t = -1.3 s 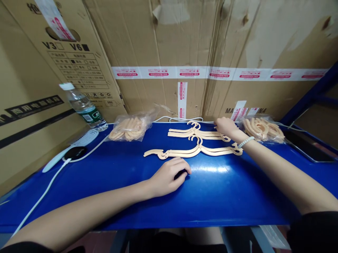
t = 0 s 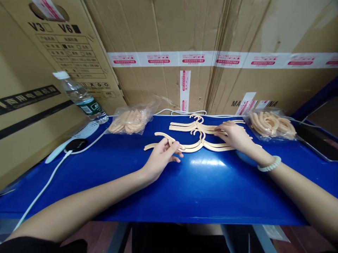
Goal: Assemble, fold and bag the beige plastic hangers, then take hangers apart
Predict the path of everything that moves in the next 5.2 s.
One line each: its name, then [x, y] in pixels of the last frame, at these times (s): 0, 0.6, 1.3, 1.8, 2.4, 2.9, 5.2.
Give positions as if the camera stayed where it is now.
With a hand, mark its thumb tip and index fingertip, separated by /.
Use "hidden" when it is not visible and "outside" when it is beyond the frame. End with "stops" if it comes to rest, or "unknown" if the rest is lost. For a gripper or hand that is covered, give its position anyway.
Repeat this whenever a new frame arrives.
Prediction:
beige plastic hanger: [197, 128] [202, 118] [212, 139] [212, 144] [212, 129] [204, 145] [204, 149]
beige hanger end clip: [168, 138] [155, 130] [159, 138] [157, 140] [154, 143] [158, 157] [157, 156]
left hand: [184, 141]/[177, 146] [172, 133]/[168, 134] [171, 142]/[166, 146] [171, 143]/[165, 147] [171, 141]/[163, 144] [185, 182]/[191, 170] [184, 181]/[190, 172]
right hand: [215, 132]/[215, 132] [220, 126]/[223, 126] [229, 144]/[227, 143] [227, 148]/[227, 147] [227, 147]/[224, 142] [224, 154]/[224, 155] unknown

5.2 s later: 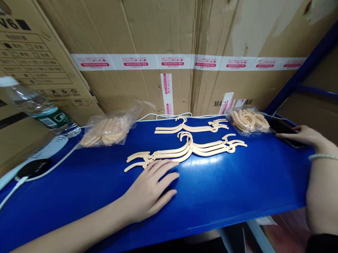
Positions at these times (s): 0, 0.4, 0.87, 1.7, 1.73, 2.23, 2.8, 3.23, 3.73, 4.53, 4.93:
beige hanger end clip: hidden hidden hidden hidden hidden hidden hidden hidden hidden [210, 116] [185, 142]
left hand: [173, 189]/[180, 177] [173, 188]/[179, 177] [173, 188]/[180, 177] [174, 189]/[181, 179] [174, 189]/[181, 179] [174, 187]/[181, 178] [174, 185]/[180, 177] [176, 187]/[183, 178] [178, 191]/[183, 183] [178, 196]/[186, 189] [177, 187]/[182, 167]

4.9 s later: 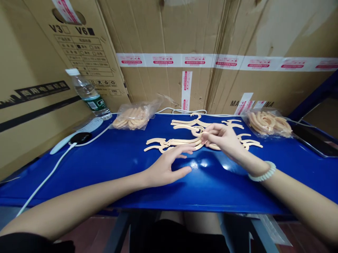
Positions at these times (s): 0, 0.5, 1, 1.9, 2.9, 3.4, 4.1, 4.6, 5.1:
beige plastic hanger: [198, 124] [198, 124] [198, 122] [216, 123] [213, 130] [209, 129] [209, 124] [205, 149] [205, 146]
beige hanger end clip: [201, 131] [165, 137] [164, 132] [157, 132] [159, 135] [155, 134] [159, 145] [159, 148] [162, 144]
left hand: [190, 168]/[197, 152] [182, 145]/[173, 144] [175, 138]/[164, 133] [172, 131]/[168, 136] [174, 138]/[167, 141] [172, 138]/[163, 140] [189, 178]/[197, 171] [190, 184]/[194, 167] [188, 185]/[195, 164]
right hand: [202, 134]/[205, 135] [207, 131]/[206, 130] [216, 126]/[216, 126] [228, 134]/[229, 130] [229, 134]/[228, 131] [226, 139]/[225, 136] [234, 141]/[235, 138] [233, 155]/[234, 154] [229, 150]/[234, 150]

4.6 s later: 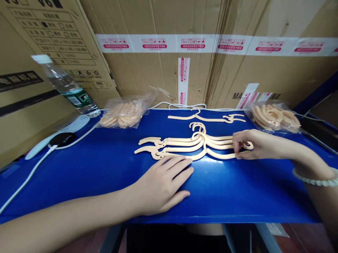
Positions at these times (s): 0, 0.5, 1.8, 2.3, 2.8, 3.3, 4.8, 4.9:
beige plastic hanger: [205, 149] [206, 145] [206, 142] stops
beige hanger end clip: [152, 150] [155, 145] [156, 142] stops
left hand: [189, 192]/[194, 171] [187, 192]/[195, 167] [186, 185]/[195, 165] stops
right hand: [237, 156]/[239, 154] [233, 149]/[238, 149] [248, 125]/[254, 132] [257, 120]/[267, 127] [251, 125]/[264, 134] [258, 142]/[260, 145] [254, 123]/[255, 125] [252, 121]/[251, 122]

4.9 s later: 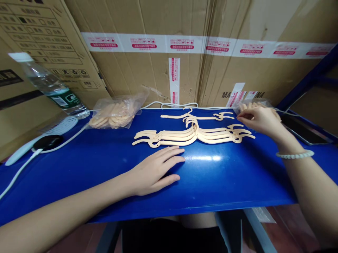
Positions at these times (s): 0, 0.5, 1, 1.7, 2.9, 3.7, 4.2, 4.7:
beige plastic hanger: [188, 115] [188, 115] [188, 115] [188, 115] [195, 103] [212, 126] [210, 133] [207, 132]
beige hanger end clip: [224, 113] [221, 112] [217, 111] [219, 108] [139, 130] [144, 132] stops
left hand: [179, 177]/[185, 161] [180, 177]/[187, 166] [180, 178]/[187, 167] [180, 172]/[189, 163] [163, 137]/[157, 129] [163, 134]/[160, 138] [164, 135]/[164, 139] [162, 135]/[156, 139]
right hand: [239, 118]/[239, 119] [221, 111]/[217, 111] [216, 114]/[214, 113] [219, 109]/[221, 108] [210, 111]/[212, 110] [225, 132]/[221, 128] [223, 136]/[218, 133] unknown

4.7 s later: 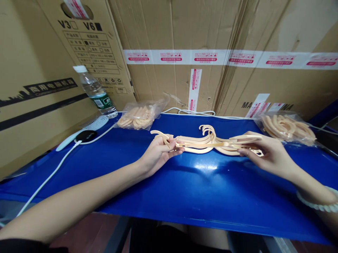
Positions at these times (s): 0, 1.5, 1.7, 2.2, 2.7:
beige plastic hanger: [226, 143] [218, 140] [222, 135] [219, 132] [213, 151]
beige hanger end clip: [164, 138] [158, 137] [157, 137] [168, 148] [163, 150]
left hand: [181, 142]/[174, 145] [179, 140]/[169, 143] [178, 139]/[168, 141] [197, 191]/[204, 185] [197, 191]/[200, 169]

